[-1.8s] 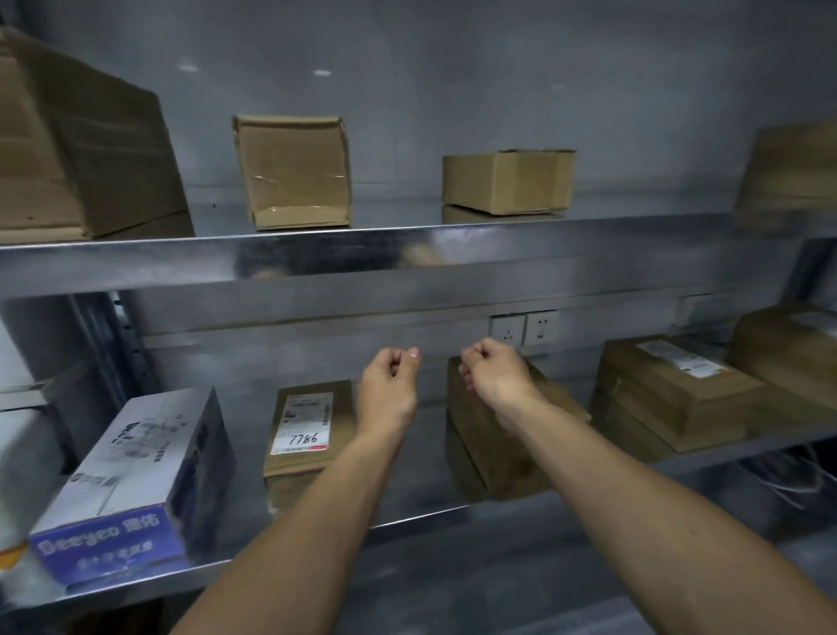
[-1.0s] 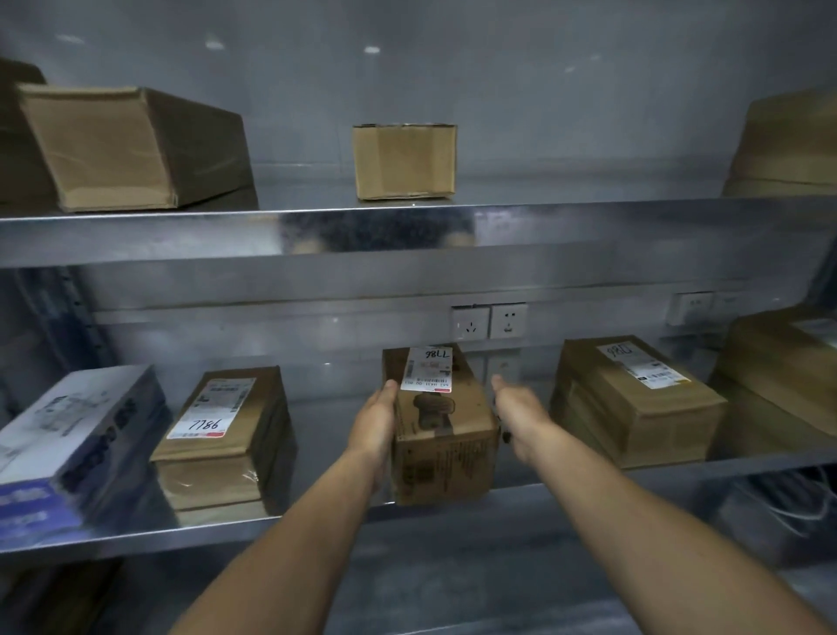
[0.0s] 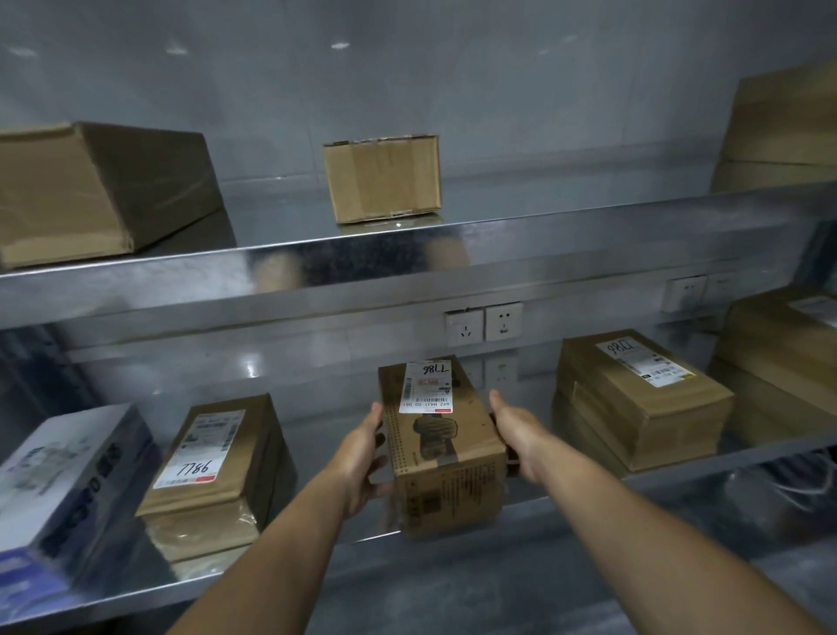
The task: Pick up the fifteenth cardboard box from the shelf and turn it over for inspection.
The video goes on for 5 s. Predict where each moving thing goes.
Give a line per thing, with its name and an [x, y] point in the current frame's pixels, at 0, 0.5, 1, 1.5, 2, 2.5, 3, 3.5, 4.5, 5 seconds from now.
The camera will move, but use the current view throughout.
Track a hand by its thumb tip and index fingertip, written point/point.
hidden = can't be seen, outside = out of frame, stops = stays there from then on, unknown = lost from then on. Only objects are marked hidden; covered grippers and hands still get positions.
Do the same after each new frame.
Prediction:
printed brown cardboard box with white label: [441, 441] [435, 439] [435, 438] [440, 421] [434, 407] [424, 408] [426, 408] [424, 391] [419, 408] [422, 407]
left hand: [381, 401]/[397, 415] [382, 418]/[410, 435] [382, 417]/[414, 436] [387, 396]/[415, 413] [380, 398]/[401, 395] [375, 385]/[388, 386] [378, 386]/[391, 383] [380, 385]/[386, 376] [363, 389]/[383, 392] [367, 390]/[388, 386]
right hand: [496, 396]/[478, 426] [480, 397]/[466, 424] [475, 406]/[462, 432] [476, 385]/[466, 405] [493, 395]/[479, 395] [482, 371]/[470, 384] [479, 371]/[469, 384] [477, 373]/[468, 380] [477, 374]/[465, 388] [480, 361]/[461, 388]

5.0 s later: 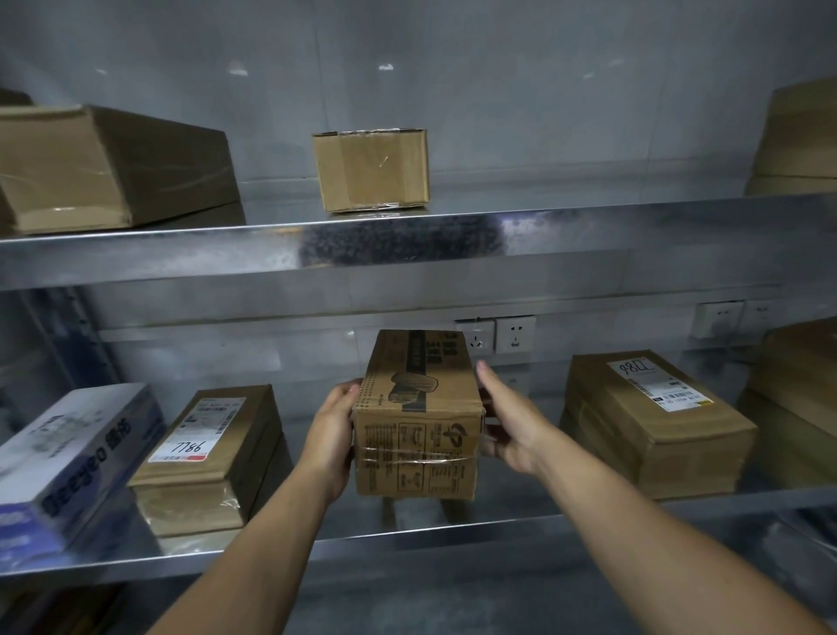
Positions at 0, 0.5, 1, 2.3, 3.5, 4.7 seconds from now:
left hand: [356, 385]/[378, 383] [330, 386]/[350, 389] [350, 388]/[380, 396] [361, 388]/[380, 388] [362, 401]/[373, 383] [354, 379]/[373, 404]
right hand: [472, 365]/[452, 392] [478, 390]/[464, 398] [475, 420]/[464, 392] [466, 407]/[452, 399] [462, 380]/[452, 381] [478, 362]/[445, 392]

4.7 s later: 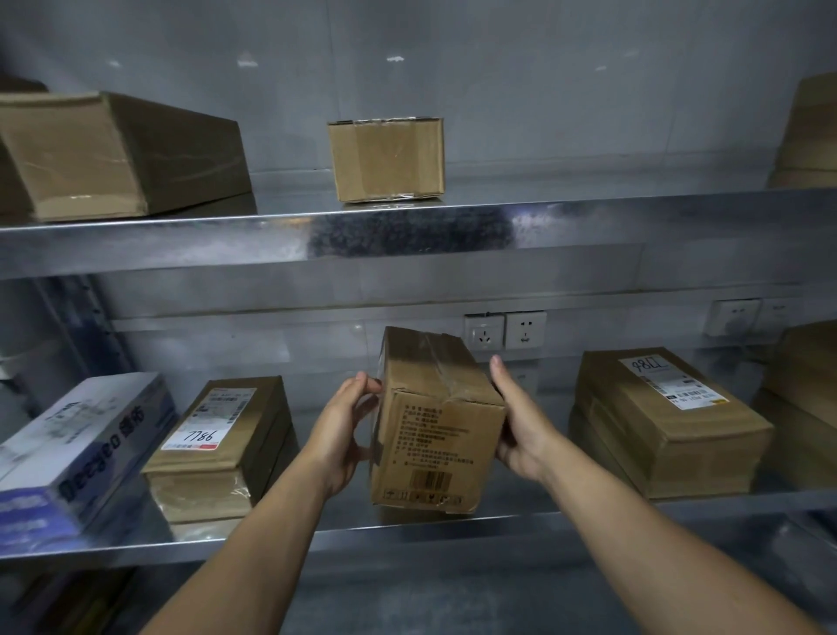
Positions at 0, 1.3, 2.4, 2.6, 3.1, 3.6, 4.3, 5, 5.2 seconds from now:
printed brown cardboard box with white label: [435, 419] [423, 410] [431, 433] [431, 430] [430, 431] [423, 404] [431, 410] [427, 418] [427, 418]
left hand: [365, 371]/[383, 396] [384, 385]/[388, 376] [399, 408]/[401, 419] [397, 409]/[403, 418] [397, 410]/[405, 418] [384, 385]/[392, 397] [373, 339]/[392, 383] [383, 352]/[396, 377] [383, 352]/[398, 377]
right hand: [489, 356]/[456, 387] [479, 417]/[467, 395] [440, 407]/[451, 421] [443, 408]/[449, 420] [446, 412]/[447, 416] [452, 376]/[447, 396] [462, 329]/[454, 362] [453, 354]/[452, 377] [454, 355]/[457, 377]

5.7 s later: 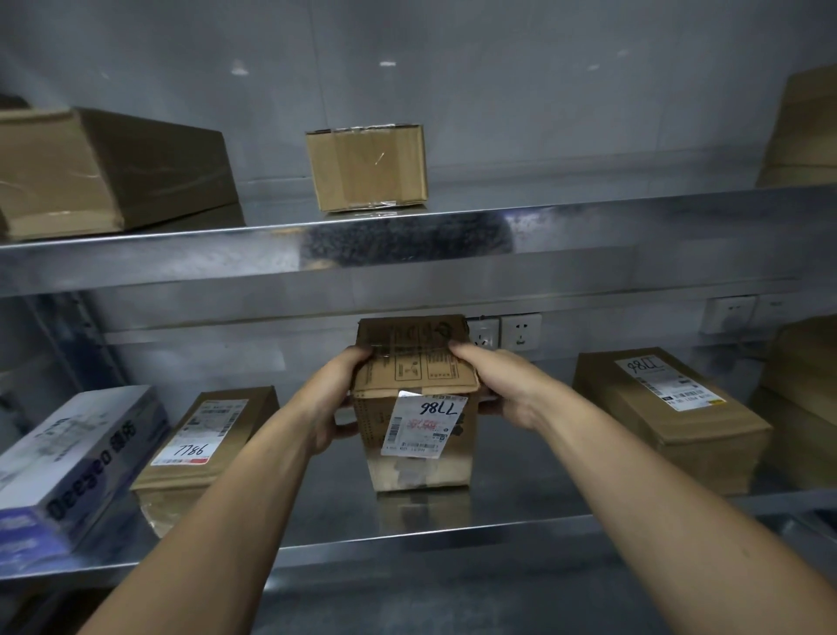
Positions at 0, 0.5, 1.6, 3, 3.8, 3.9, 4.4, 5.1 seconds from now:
printed brown cardboard box with white label: [416, 399] [417, 412] [422, 438] [406, 438] [411, 440] [412, 440] [411, 418] [412, 426]
left hand: [367, 349]/[380, 370] [356, 360]/[377, 390] [391, 429]/[392, 426] [367, 399]/[379, 422] [388, 416]/[387, 428] [388, 416]/[387, 427] [387, 410]/[381, 407] [341, 343]/[369, 384]
right hand: [445, 346]/[441, 372] [453, 345]/[446, 379] [440, 421]/[458, 408] [446, 404]/[431, 419] [425, 414]/[433, 429] [426, 416]/[434, 429] [425, 401]/[435, 391] [460, 329]/[459, 360]

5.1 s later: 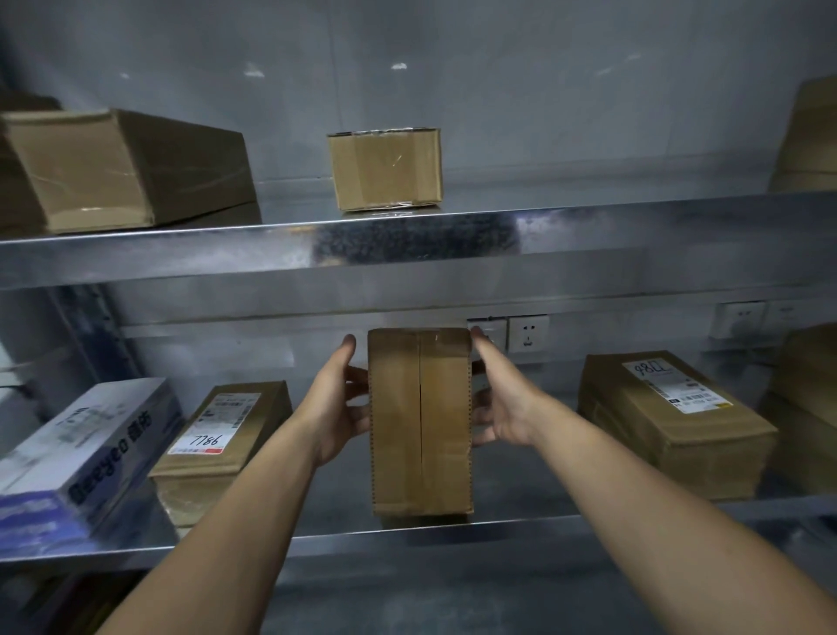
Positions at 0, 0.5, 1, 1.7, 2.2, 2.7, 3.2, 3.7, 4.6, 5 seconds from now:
printed brown cardboard box with white label: [421, 422] [416, 421] [412, 423] [410, 384] [421, 435] [421, 442] [419, 445] [432, 438] [422, 419] [424, 421]
left hand: [354, 339]/[380, 379] [382, 357]/[398, 380] [379, 366]/[393, 386] [359, 335]/[381, 372] [375, 374]/[398, 413] [398, 416]/[388, 423] [395, 421]/[387, 426] [369, 434]/[376, 440] [375, 411]/[388, 419] [376, 396]/[390, 398]
right hand: [470, 327]/[468, 358] [433, 353]/[431, 386] [429, 362]/[430, 385] [470, 323]/[452, 351] [457, 364]/[440, 396] [416, 413]/[452, 405] [428, 411]/[449, 404] [453, 412]/[459, 406] [470, 406]/[455, 395] [465, 375]/[440, 400]

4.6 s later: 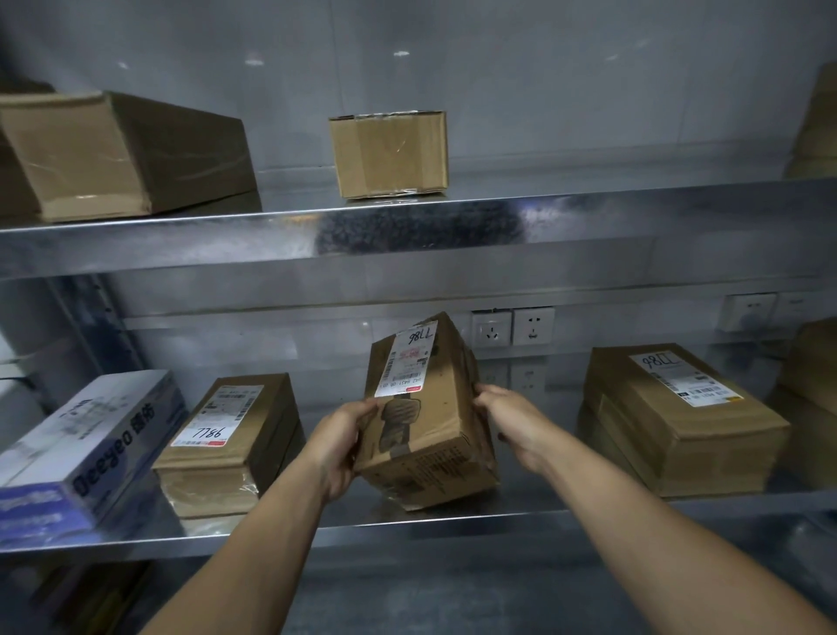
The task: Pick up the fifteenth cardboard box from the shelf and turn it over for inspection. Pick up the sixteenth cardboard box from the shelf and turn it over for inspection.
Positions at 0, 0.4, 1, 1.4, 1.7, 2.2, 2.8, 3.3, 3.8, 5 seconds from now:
left hand: [379, 404]/[392, 412] [380, 388]/[394, 391] [379, 397]/[397, 399] [381, 406]/[403, 398] [381, 408]/[403, 400] [380, 408]/[404, 407] [383, 407]/[400, 401] [415, 354]/[420, 356] [578, 358]/[586, 368] [631, 375]/[627, 380]
right hand: [475, 399]/[460, 388] [471, 368]/[445, 392] [475, 387]/[454, 405] [467, 395]/[448, 403] [467, 396]/[449, 404] [464, 393]/[450, 403] [463, 391]/[450, 403] [511, 381]/[510, 391] [671, 371]/[676, 381] [787, 372]/[776, 387]

